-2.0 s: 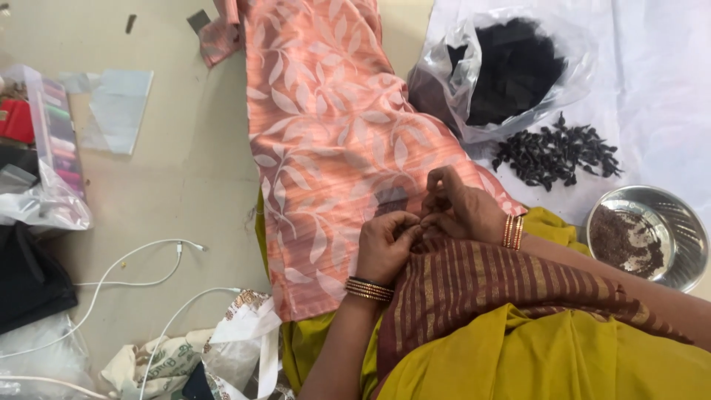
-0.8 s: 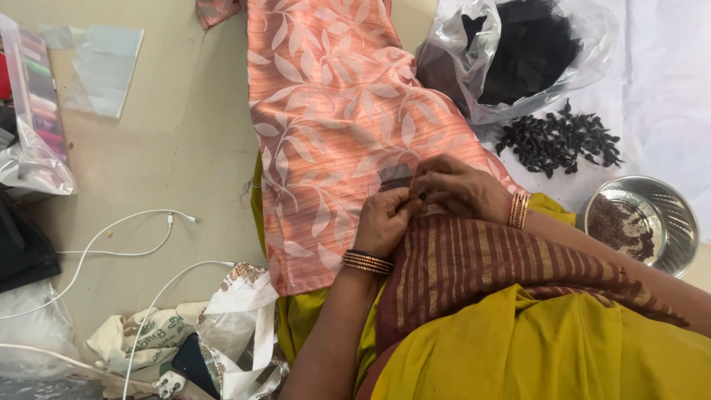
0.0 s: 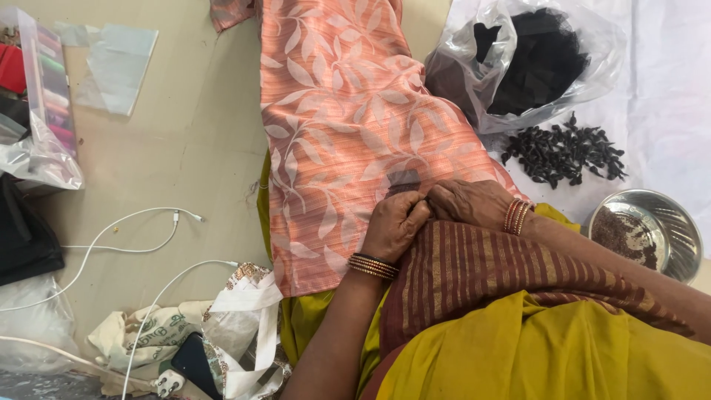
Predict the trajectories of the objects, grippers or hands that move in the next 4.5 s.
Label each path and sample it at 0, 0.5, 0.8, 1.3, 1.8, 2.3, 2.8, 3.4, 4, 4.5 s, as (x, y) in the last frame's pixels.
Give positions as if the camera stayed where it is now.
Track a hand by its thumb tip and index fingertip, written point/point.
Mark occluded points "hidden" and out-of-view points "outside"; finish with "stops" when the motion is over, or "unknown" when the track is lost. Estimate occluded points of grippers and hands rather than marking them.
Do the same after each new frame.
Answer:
left hand: (428, 202)/(427, 206) (432, 208)/(428, 196) (435, 212)/(430, 191) (425, 204)/(436, 215) (428, 211)/(443, 212) (439, 204)/(430, 206) (416, 199)/(421, 211) (433, 208)/(418, 220) (410, 204)/(416, 215) (430, 207)/(418, 218)
right hand: (438, 210)/(438, 195) (438, 197)/(434, 200) (444, 191)/(448, 210) (429, 212)/(433, 199) (434, 208)/(435, 202) (431, 183)/(448, 207) (427, 214)/(428, 192) (424, 199)/(431, 217) (424, 217)/(425, 201) (426, 196)/(436, 216)

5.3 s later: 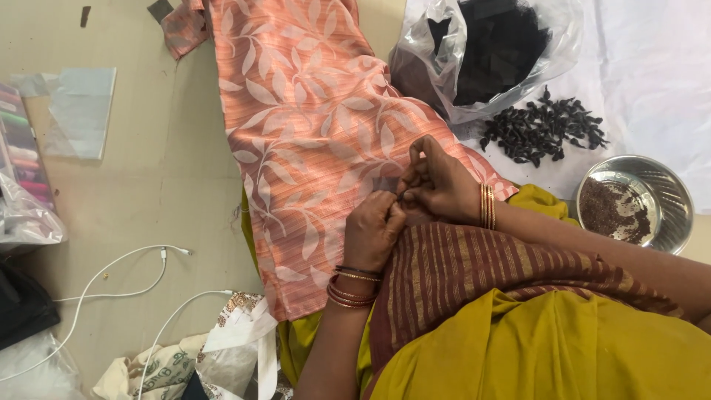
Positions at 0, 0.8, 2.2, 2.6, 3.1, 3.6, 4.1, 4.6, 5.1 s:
left hand: (401, 205)/(392, 218) (396, 195)/(396, 192) (389, 192)/(390, 190) (392, 196)/(396, 196) (383, 191)/(386, 190) (394, 195)/(394, 194) (395, 196)/(397, 201) (397, 196)/(395, 196) (401, 199)/(396, 199)
right hand: (407, 196)/(413, 166) (404, 201)/(406, 172) (405, 211)/(385, 173) (408, 197)/(400, 193) (398, 206)/(386, 177) (403, 194)/(410, 194) (396, 208)/(405, 187) (397, 193)/(408, 194) (397, 197)/(404, 192)

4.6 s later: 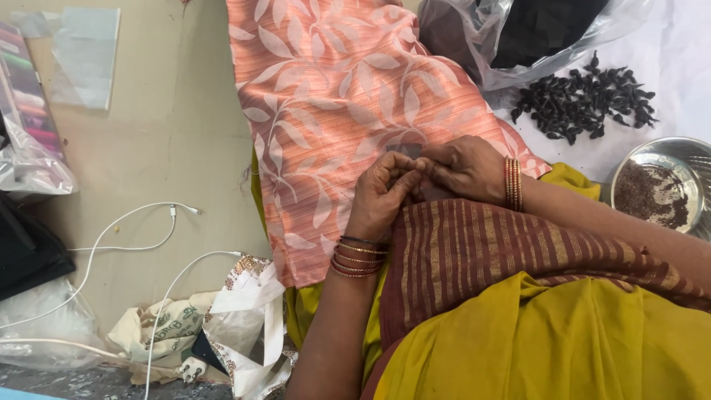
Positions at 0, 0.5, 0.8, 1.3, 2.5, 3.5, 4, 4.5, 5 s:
left hand: (420, 171)/(418, 170) (424, 174)/(418, 174) (421, 171)/(419, 176) (418, 179)/(417, 179) (416, 168)/(414, 174) (412, 160)/(409, 171) (412, 159)/(410, 174) (416, 164)/(410, 172) (421, 170)/(408, 171)
right hand: (419, 167)/(430, 169) (419, 172)/(425, 167) (423, 173)/(426, 166) (429, 185)/(431, 177) (429, 177)/(431, 162) (429, 174)/(414, 151) (430, 174)/(415, 149) (430, 169)/(421, 146) (427, 165)/(419, 168)

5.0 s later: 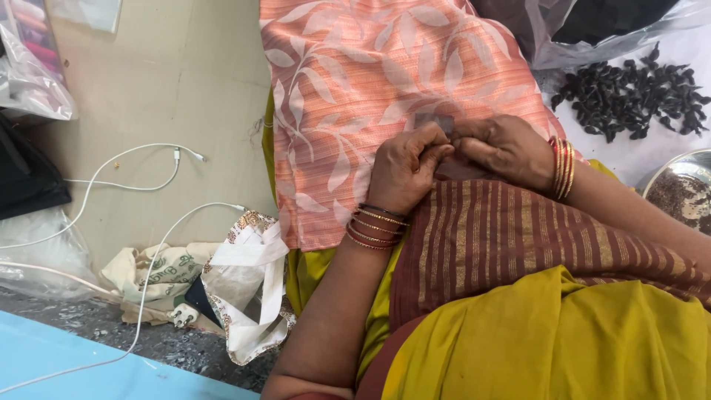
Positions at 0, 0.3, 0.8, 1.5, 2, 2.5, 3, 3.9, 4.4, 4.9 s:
left hand: (452, 146)/(438, 146) (454, 146)/(451, 156) (466, 150)/(460, 152) (459, 141)/(455, 145) (460, 141)/(453, 147) (457, 140)/(449, 147) (456, 144)/(440, 145) (448, 145)/(450, 147) stops
right hand: (458, 142)/(446, 145) (460, 145)/(455, 134) (467, 142)/(470, 141) (469, 133)/(457, 105) (472, 129)/(474, 96) (466, 137)/(459, 97) (465, 133)/(471, 109) (462, 130)/(476, 115) stops

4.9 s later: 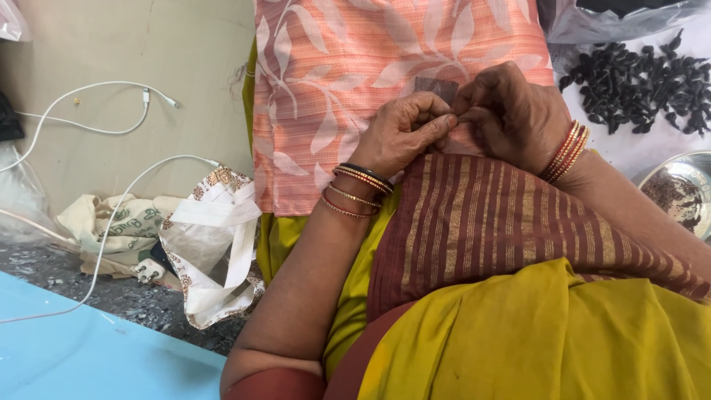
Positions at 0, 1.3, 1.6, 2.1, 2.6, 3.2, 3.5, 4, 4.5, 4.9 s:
left hand: (451, 121)/(449, 124) (454, 117)/(449, 122) (452, 116)/(451, 118) (456, 124)/(448, 122) (457, 118)/(452, 113) (456, 119)/(452, 108) (458, 116)/(448, 115) (461, 110)/(442, 113) (460, 110)/(444, 111) (458, 124)/(450, 114)
right hand: (466, 107)/(483, 87) (472, 106)/(491, 84) (470, 105)/(489, 80) (471, 108)/(489, 81) (471, 107)/(495, 79) (468, 103)/(494, 76) (469, 100)/(493, 74) (468, 102)/(487, 78) (466, 105)/(484, 88) (473, 107)/(491, 95)

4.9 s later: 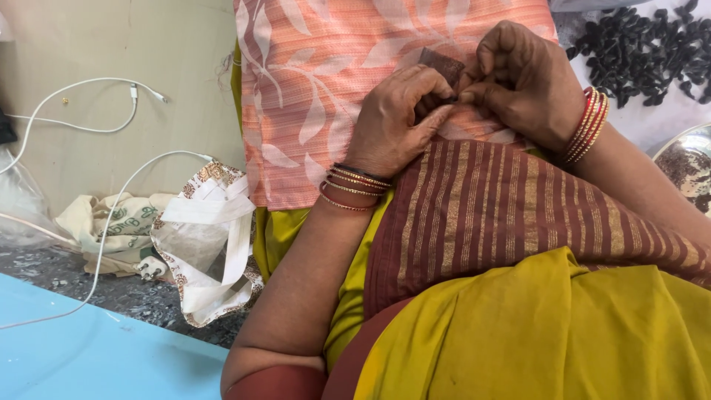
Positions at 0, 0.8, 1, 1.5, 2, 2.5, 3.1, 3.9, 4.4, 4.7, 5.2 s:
small black fabric bud: (457, 97) (533, 21) hidden hidden hidden hidden hidden hidden hidden hidden hidden
sheer black fabric square: hidden hidden hidden hidden hidden hidden hidden hidden hidden outside (494, 53)
left hand: (453, 107)/(444, 97) (458, 115)/(446, 101) (460, 112)/(448, 99) (455, 113)/(445, 100) (452, 112)/(440, 99) (452, 112)/(443, 101) (439, 98)/(433, 98) (428, 97)/(420, 97) (425, 95)/(420, 99) (428, 100)/(422, 101) (469, 87)/(461, 75)
right hand: (469, 88)/(487, 74) (555, 18)/(580, 20) (615, 11)/(650, 5) (680, 75)/(700, 71) (665, 93)/(679, 86) (702, 158)/outside (667, 119)/(686, 113) outside outside outside (511, 49)/(508, 27)

